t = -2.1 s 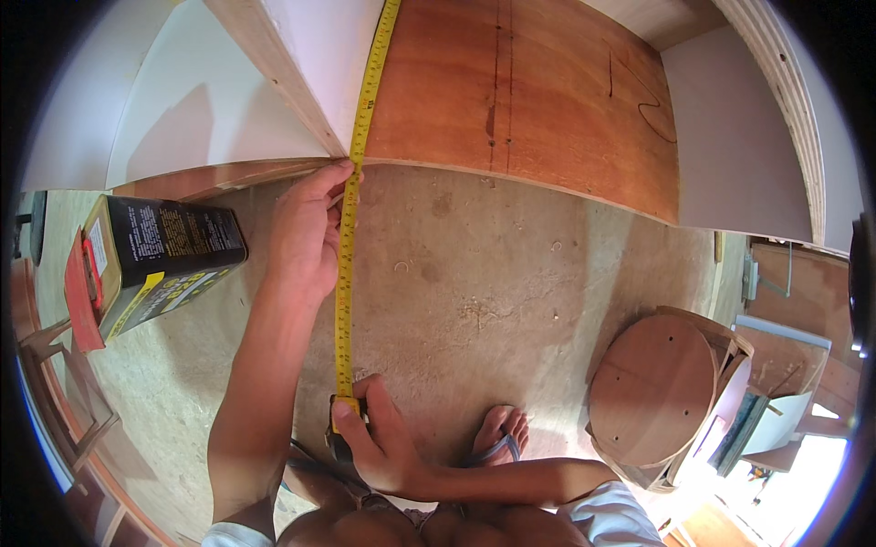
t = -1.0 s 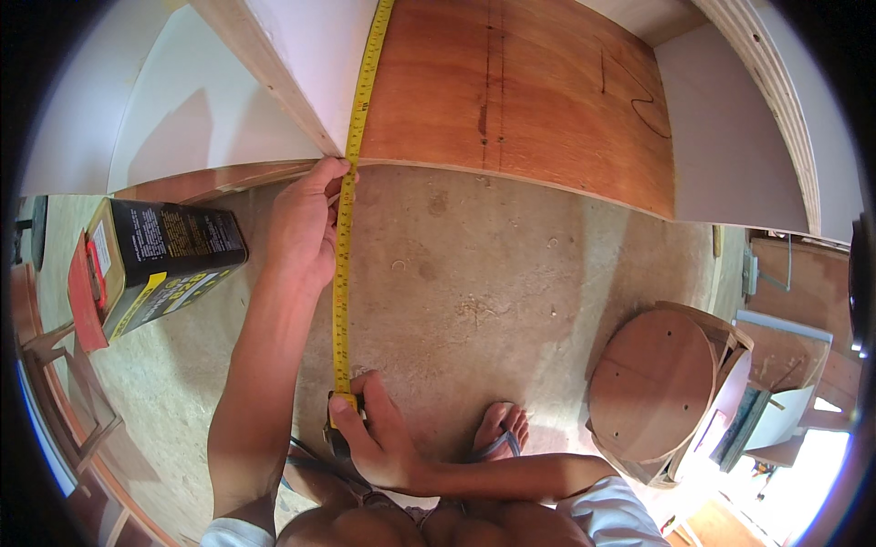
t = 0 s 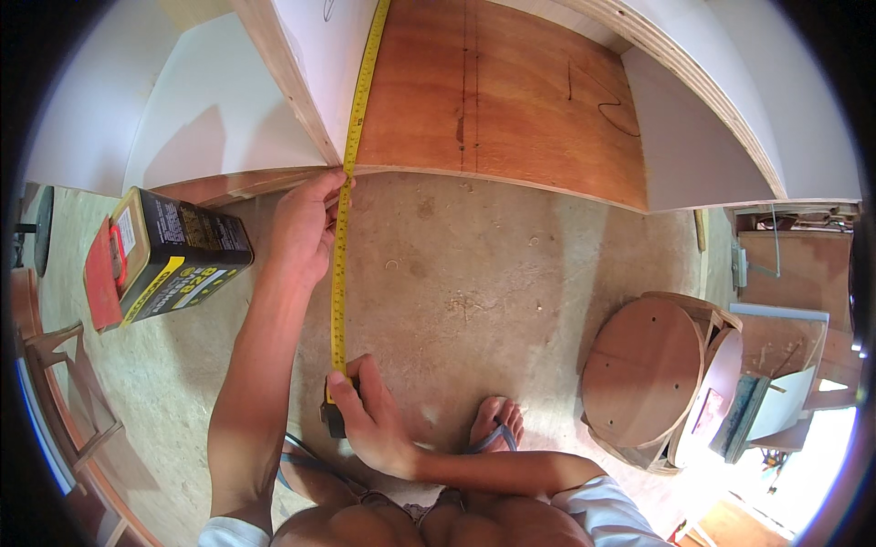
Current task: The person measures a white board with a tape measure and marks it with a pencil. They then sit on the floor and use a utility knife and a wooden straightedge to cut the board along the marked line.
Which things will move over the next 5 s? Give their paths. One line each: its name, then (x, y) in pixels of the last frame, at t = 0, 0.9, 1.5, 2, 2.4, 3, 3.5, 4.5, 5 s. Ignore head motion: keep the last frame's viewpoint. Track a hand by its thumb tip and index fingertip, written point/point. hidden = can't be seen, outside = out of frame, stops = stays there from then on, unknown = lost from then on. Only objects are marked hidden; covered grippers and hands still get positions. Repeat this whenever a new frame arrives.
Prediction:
yellow and black tape measure: (335, 408) (334, 406) (333, 407) (332, 409) (332, 408) (331, 408) (334, 414) (528, 442) outside
left hand: (339, 172)/(344, 172) (337, 171)/(343, 172) (339, 167)/(344, 172) (338, 166)/(342, 171) (339, 166)/(343, 171) (338, 160)/(344, 168) (342, 160)/(346, 167) (478, 236)/(481, 244) (570, 523)/(560, 526)
right hand: (335, 374)/(344, 386) (332, 372)/(345, 387) (332, 371)/(345, 386) (332, 372)/(343, 386) (331, 371)/(342, 386) (333, 370)/(339, 385) (334, 374)/(344, 387) (522, 425)/(514, 420) outside

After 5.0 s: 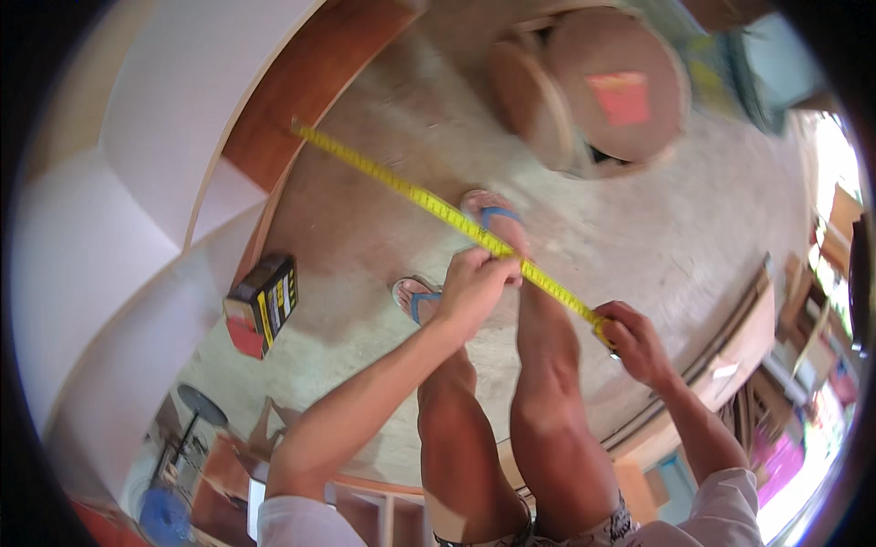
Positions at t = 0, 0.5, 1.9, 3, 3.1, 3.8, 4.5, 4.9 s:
yellow and black tape measure: (608, 335) outside outside hidden hidden hidden hidden hidden
left hand: (514, 262)/(517, 267) (586, 542)/(586, 537) outside (114, 472)/(122, 478) (113, 472)/(120, 477) (102, 495)/(97, 479) (110, 481)/(110, 477) (112, 482)/(114, 479)
right hand: (610, 325)/(598, 319) outside outside unknown

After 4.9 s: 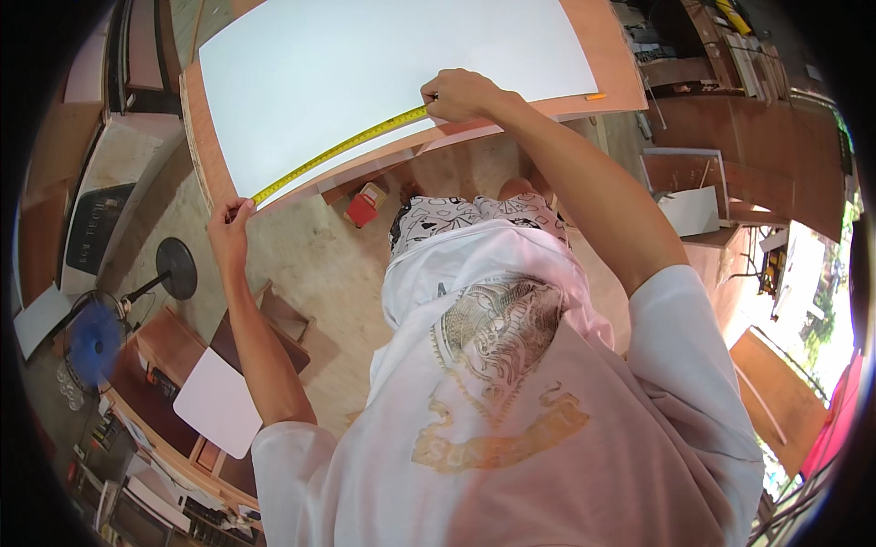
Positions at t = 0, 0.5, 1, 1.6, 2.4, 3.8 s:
yellow and black tape measure: (433, 105) (436, 115) (542, 238) (576, 314) (580, 274) (592, 297)
orange pencil: (595, 96) (595, 96) (595, 96) (595, 96) (595, 96) (560, 50)
left hand: (249, 201)/(246, 202) (231, 204)/(233, 204) (307, 245)/(305, 238) (417, 266)/(409, 250) (551, 104)/(551, 82) (546, 59)/(545, 54)
right hand: (439, 107)/(438, 109) (440, 120)/(444, 121) (533, 242)/(530, 236) (560, 309)/(557, 306) (585, 260)/(580, 265) (601, 281)/(593, 283)

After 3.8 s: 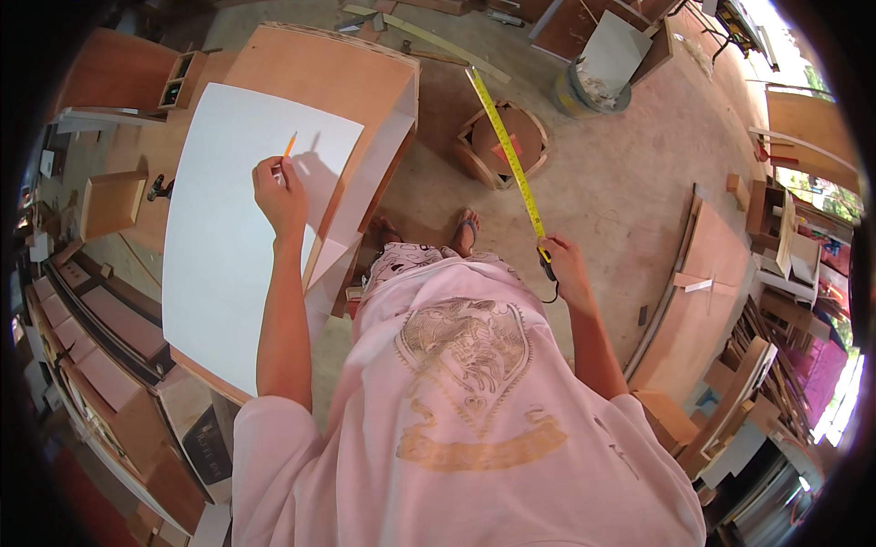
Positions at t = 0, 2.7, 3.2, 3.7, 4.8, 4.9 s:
yellow and black tape measure: (546, 261) hidden (524, 84) (403, 165) (395, 167) (396, 167)
left hand: (291, 164)/(287, 162) (376, 222)/(381, 219) (368, 214)/(373, 212) (363, 216)/(367, 220) stops

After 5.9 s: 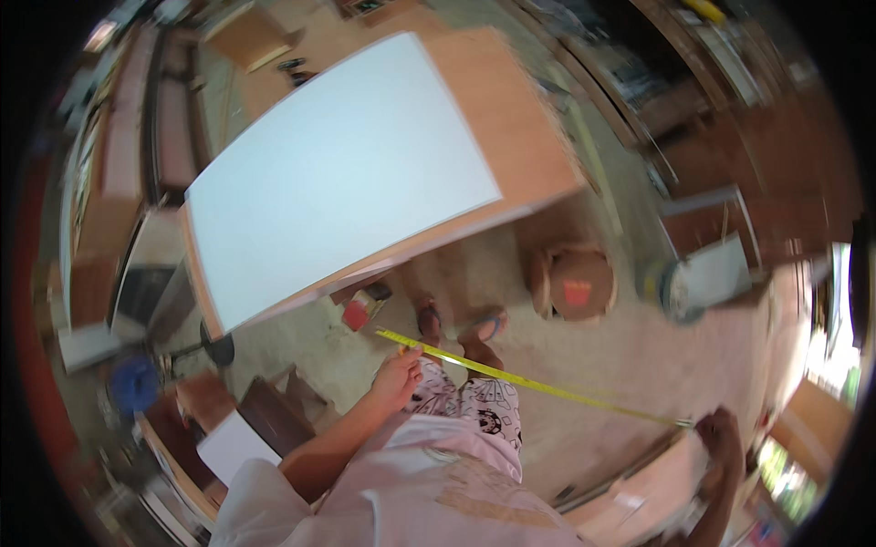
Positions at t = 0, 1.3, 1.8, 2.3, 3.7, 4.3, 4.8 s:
yellow and black tape measure: (702, 427) (551, 300) (545, 296) (549, 329) (548, 356) (415, 320) (311, 294)
large white board: (335, 175) (320, 189) (310, 199) (343, 196) (326, 198) stops
orange pencil: hidden (221, 321) (222, 344) (251, 348) hidden hidden hidden
left hand: (417, 346)/(412, 352) (235, 315)/(230, 317) (231, 330)/(229, 333) (256, 335)/(250, 338) (315, 356)/(321, 351) (256, 368)/(253, 363) (231, 335)/(231, 337)
right hand: (699, 424)/(702, 426) (549, 267)/(542, 273) (546, 263)/(538, 268) (556, 298)/(547, 301) (550, 338)/(543, 344) (415, 316)/(426, 309) (330, 284)/(344, 282)

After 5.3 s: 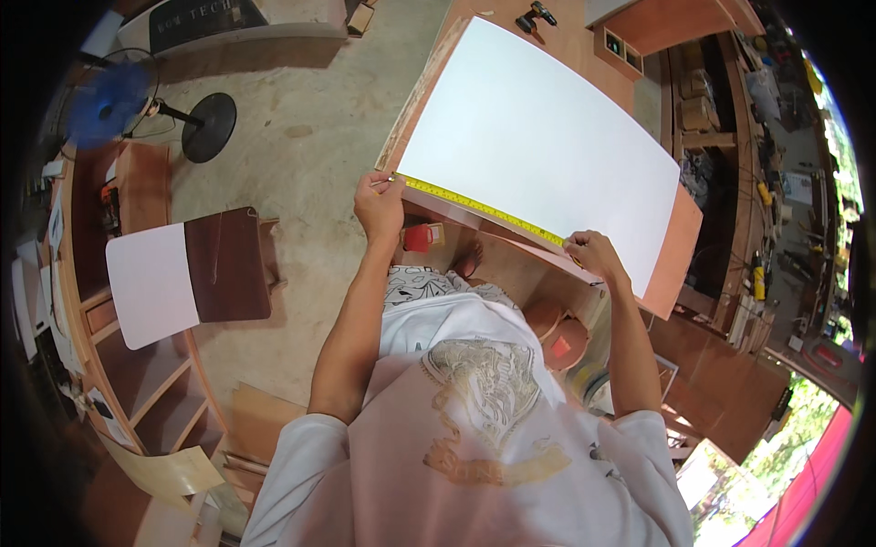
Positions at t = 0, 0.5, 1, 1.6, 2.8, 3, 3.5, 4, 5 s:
yellow and black tape measure: (571, 246) (556, 244) (597, 268) (616, 282) (621, 284) (627, 287) (636, 289) stops
orange pencil: hidden hidden hidden hidden hidden hidden hidden (587, 339) (617, 298)
left hand: (402, 179)/(392, 178) (406, 173)/(391, 171) (392, 171)/(378, 171) (378, 166)/(367, 162) (383, 167)/(371, 162) (380, 162)/(367, 158) (537, 238)/(545, 234) (565, 240)/(567, 231) (573, 248)/(572, 245)
right hand: (570, 246)/(572, 249) (568, 248)/(572, 245) (604, 278)/(603, 264) (624, 290)/(625, 278) (628, 284)/(634, 270) (649, 276)/(657, 268) (525, 273)/(524, 267) (577, 351)/(572, 344) (612, 291)/(616, 289)

